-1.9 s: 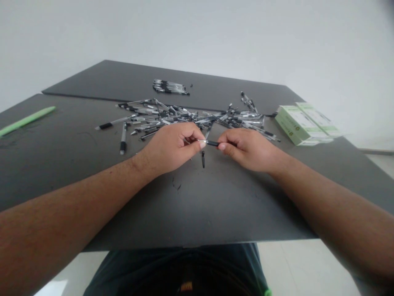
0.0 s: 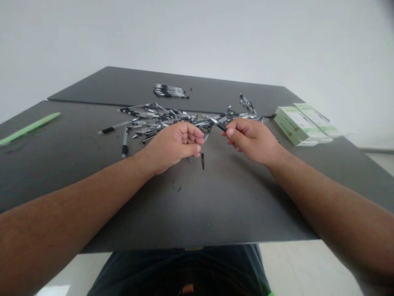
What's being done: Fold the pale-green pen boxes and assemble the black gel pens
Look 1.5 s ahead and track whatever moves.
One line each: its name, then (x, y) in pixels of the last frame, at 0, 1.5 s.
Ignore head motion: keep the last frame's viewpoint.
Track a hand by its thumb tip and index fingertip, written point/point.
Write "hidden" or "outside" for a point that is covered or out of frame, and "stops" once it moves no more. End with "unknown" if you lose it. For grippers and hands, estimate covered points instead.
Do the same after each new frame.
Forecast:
left hand: (201, 151)/(199, 139) (177, 133)/(184, 131)

